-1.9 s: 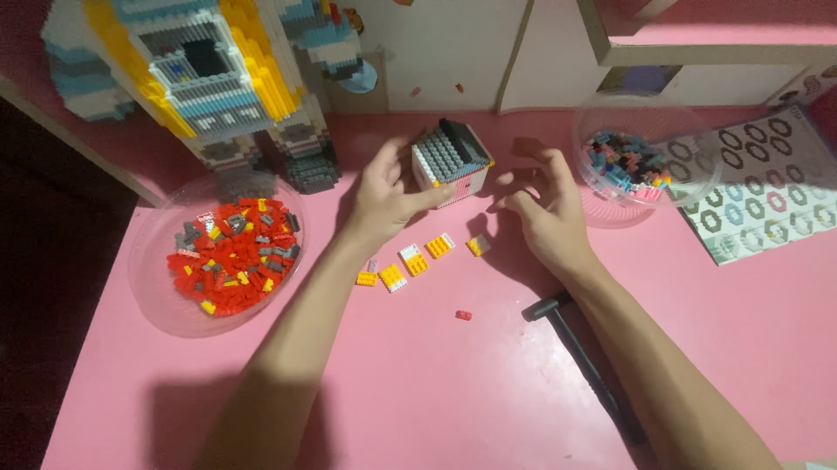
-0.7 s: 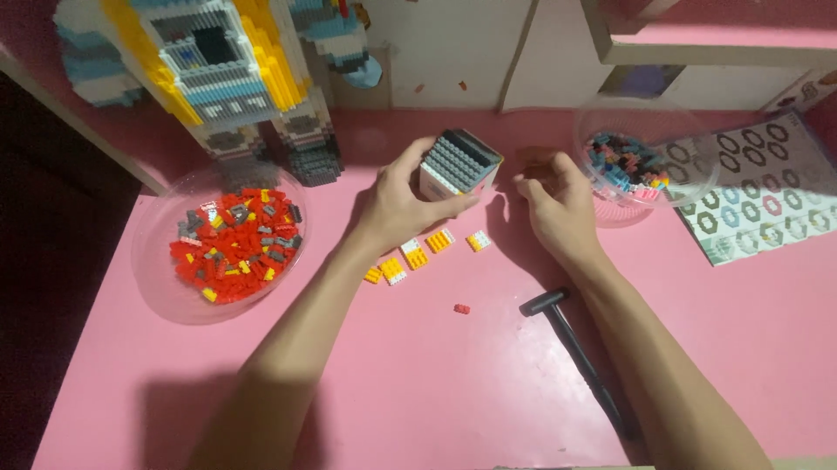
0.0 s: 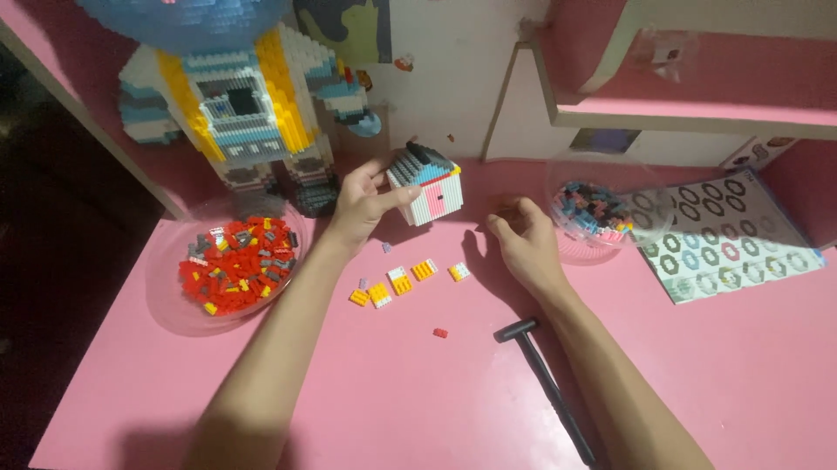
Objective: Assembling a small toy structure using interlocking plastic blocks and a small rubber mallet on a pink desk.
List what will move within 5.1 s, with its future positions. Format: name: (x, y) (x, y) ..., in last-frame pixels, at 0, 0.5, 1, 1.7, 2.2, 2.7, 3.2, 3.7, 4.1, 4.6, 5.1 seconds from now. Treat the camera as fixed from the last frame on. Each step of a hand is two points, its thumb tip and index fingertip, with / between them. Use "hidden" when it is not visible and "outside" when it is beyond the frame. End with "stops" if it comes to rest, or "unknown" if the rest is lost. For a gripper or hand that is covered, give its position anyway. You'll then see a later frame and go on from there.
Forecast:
small block house with gray roof: (425, 184) (435, 196) (440, 200) (431, 195) (434, 205) (434, 207) (426, 202) (428, 201) (433, 203) (436, 204) (423, 198)
left hand: (419, 192)/(406, 155) (411, 193)/(423, 180) (417, 200)/(423, 179) (432, 175)/(451, 185) (433, 184)/(453, 192) (434, 188)/(455, 200) (426, 186)/(447, 194) (430, 185)/(450, 192) (441, 185)/(454, 191) (442, 183)/(457, 192) (428, 180)/(439, 186)
right hand: (489, 217)/(492, 206) (458, 227)/(468, 210) (459, 224)/(471, 208) (440, 240)/(478, 191) (445, 252)/(480, 203) (445, 247)/(475, 202) (437, 245)/(470, 194) (443, 242)/(472, 189) (440, 242)/(479, 192) (448, 240)/(484, 198) (441, 241)/(476, 190)

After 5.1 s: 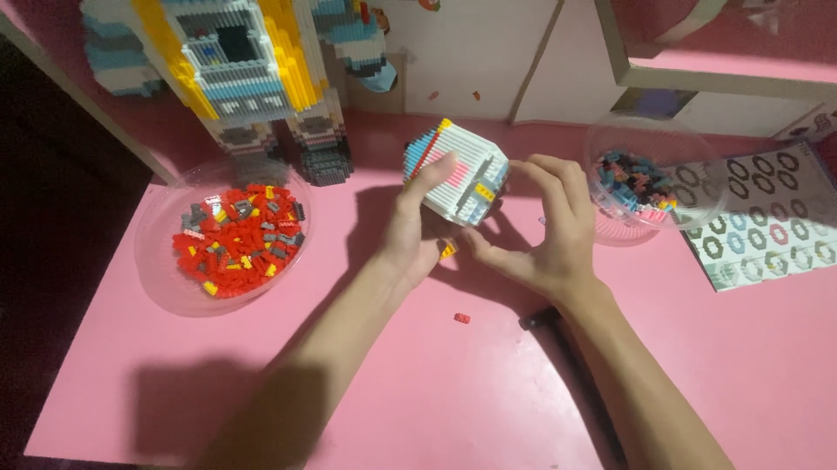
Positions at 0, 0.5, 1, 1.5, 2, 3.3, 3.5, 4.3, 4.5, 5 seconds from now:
small block house with gray roof: (455, 172) (461, 176) (433, 157) (424, 156) (453, 188) (452, 171) stops
flat white and gray block plate with yellow stripe: (484, 192) (489, 199) (522, 190) (550, 181) (519, 213) (437, 411) (379, 407) (342, 384) stops
left hand: (465, 151)/(472, 158) (468, 157)/(477, 160) (429, 137)/(448, 144) (436, 149)/(429, 150) (471, 223)/(436, 153) (409, 392)/(412, 359) (359, 401)/(351, 361) (253, 356)/(234, 356) (135, 285)/(132, 282) (173, 214)/(173, 238)
right hand: (471, 221)/(517, 164) (476, 228)/(517, 175) (498, 224)/(541, 168) (533, 208)/(554, 157) (489, 248)/(531, 177) outside/(412, 372) outside/(365, 368) (246, 215)/(266, 229) (242, 225)/(263, 224) (241, 227)/(235, 225)

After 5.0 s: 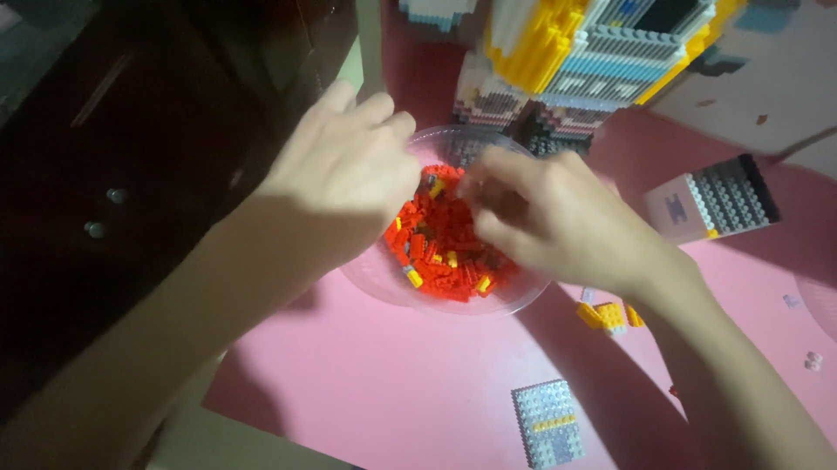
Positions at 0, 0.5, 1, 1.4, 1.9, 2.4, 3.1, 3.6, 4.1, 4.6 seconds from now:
small gray block: hidden hidden (371, 342) (460, 420) (527, 409) (583, 399) (579, 392) stops
small gray block: hidden hidden hidden (422, 197) (634, 435) (585, 424) (577, 431) (583, 435) stops
left hand: (393, 170)/(380, 197) (391, 177)/(374, 205) (375, 345)/(363, 324) (448, 425)/(454, 411) (550, 393)/(570, 405) (567, 379)/(591, 393) outside/(551, 399) outside/(552, 400) outside/(547, 399) (550, 457)/(529, 392)
right hand: (489, 219)/(480, 212) (441, 177)/(439, 173) (434, 184)/(441, 201) (439, 193)/(458, 188) (633, 434)/(633, 426) (591, 450)/(599, 429) (581, 455)/(592, 432) (633, 459)/(639, 429) (606, 425)/(621, 409) (521, 235)/(538, 221)

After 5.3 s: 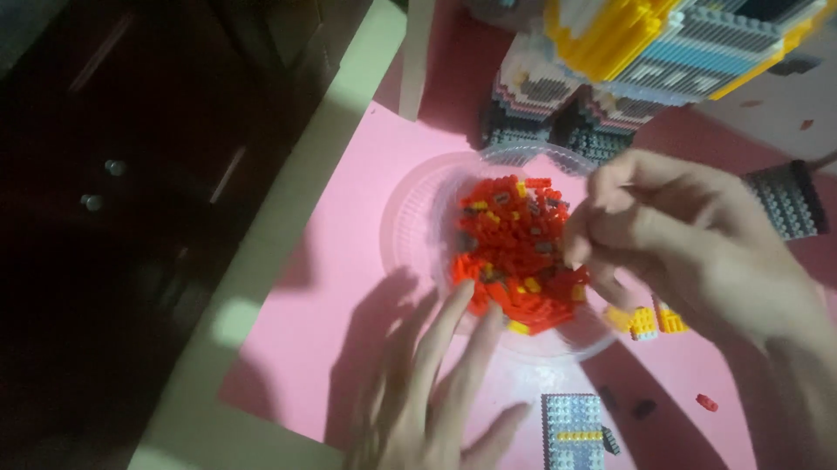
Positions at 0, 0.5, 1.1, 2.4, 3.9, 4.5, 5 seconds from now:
flat white and gray block plate with yellow stripe: (574, 435) (574, 435) (574, 435) (574, 435) (594, 440) (603, 434) (612, 428)
clear plastic bowl of mostly red blocks: (526, 252) (539, 254) (553, 258) (554, 258) (567, 248) stops
small gray block: (611, 441) (611, 441) (611, 441) (611, 441) (611, 441) (628, 435) (641, 469)
left hand: (525, 397)/(486, 312) (482, 373)/(495, 345) (480, 365)/(443, 313) (486, 368)/(453, 314) outside/(635, 448) (667, 453)/(656, 444) outside
right hand: (596, 225)/(606, 218) (537, 269)/(528, 256) (541, 316)/(539, 285) (687, 296)/(710, 277) (718, 448)/outside outside outside

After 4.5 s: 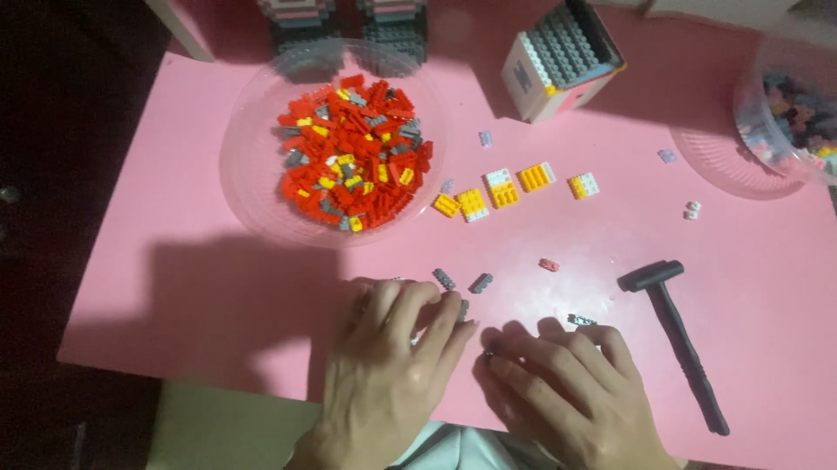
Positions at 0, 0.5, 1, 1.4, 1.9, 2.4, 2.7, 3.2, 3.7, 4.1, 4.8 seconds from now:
flat white and gray block plate with yellow stripe: (403, 306) (389, 295) (389, 295) (389, 295) (389, 295) (389, 295) (389, 295) (389, 295) (389, 295) hidden hidden
small gray block: (462, 309) (473, 337) (486, 343) (483, 340) (483, 347) (497, 336) (515, 304) (520, 314) (512, 309) (491, 284) (514, 300)
small gray block: (481, 282) (481, 282) (481, 282) (481, 282) (481, 282) (481, 282) (481, 282) (481, 282) (502, 244) (481, 226) (481, 226)
small gray block: (489, 352) (485, 356) (491, 350) (493, 350) (495, 347) (546, 315) (561, 289) (548, 336) hidden hidden (613, 223)
left hand: (473, 312)/(453, 304) (486, 332)/(464, 333) (466, 334)/(482, 341) (491, 345)/(480, 348) (491, 357)/(483, 330) (506, 334)/(489, 324) (519, 303)/(501, 297) (532, 309)/(509, 303) (525, 301)/(509, 291) (503, 273)/(485, 273) (528, 293)/(506, 295)
right hand: (479, 364)/(498, 361) (486, 370)/(500, 340) (499, 368)/(507, 340) (504, 373)/(509, 340) (504, 377)/(512, 340) (549, 333)/(558, 307) (570, 306)/(575, 276) (556, 337)/(565, 316) (555, 295)/(559, 258) (519, 341)/(517, 277) (541, 359)/(553, 358)

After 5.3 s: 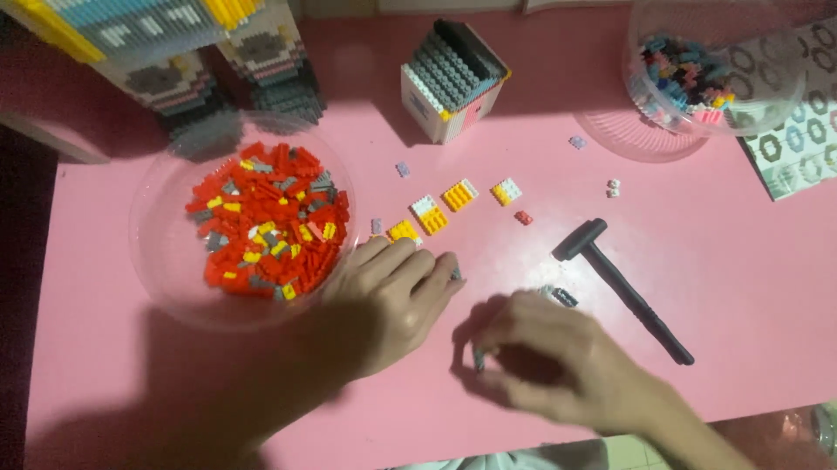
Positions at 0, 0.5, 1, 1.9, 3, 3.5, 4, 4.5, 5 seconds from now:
small black mallet: (626, 289) (626, 289) (626, 289) (626, 289) (626, 289) (626, 289) (626, 289) (622, 243) (566, 340)
small gray block: (455, 273) (448, 283) (452, 285) (449, 285) stops
small gray block: (479, 358) (463, 276) (462, 280) (459, 278) (452, 280) (441, 286) (453, 289) stops
left hand: (466, 272)/(445, 264) (452, 294)/(447, 266) (447, 301)/(449, 269) (450, 298)/(448, 265) (445, 293)/(447, 265) (419, 291)/(395, 326) (447, 301)/(444, 275) (444, 303)/(437, 289) (442, 293)/(424, 304)
right hand: (473, 379)/(473, 359) (467, 292)/(458, 261) (469, 301)/(456, 265) (461, 302)/(454, 266) (454, 302)/(447, 261) (433, 294)/(449, 287) (679, 325)/(683, 350) (646, 295)/(663, 282) (544, 367)/(556, 387)

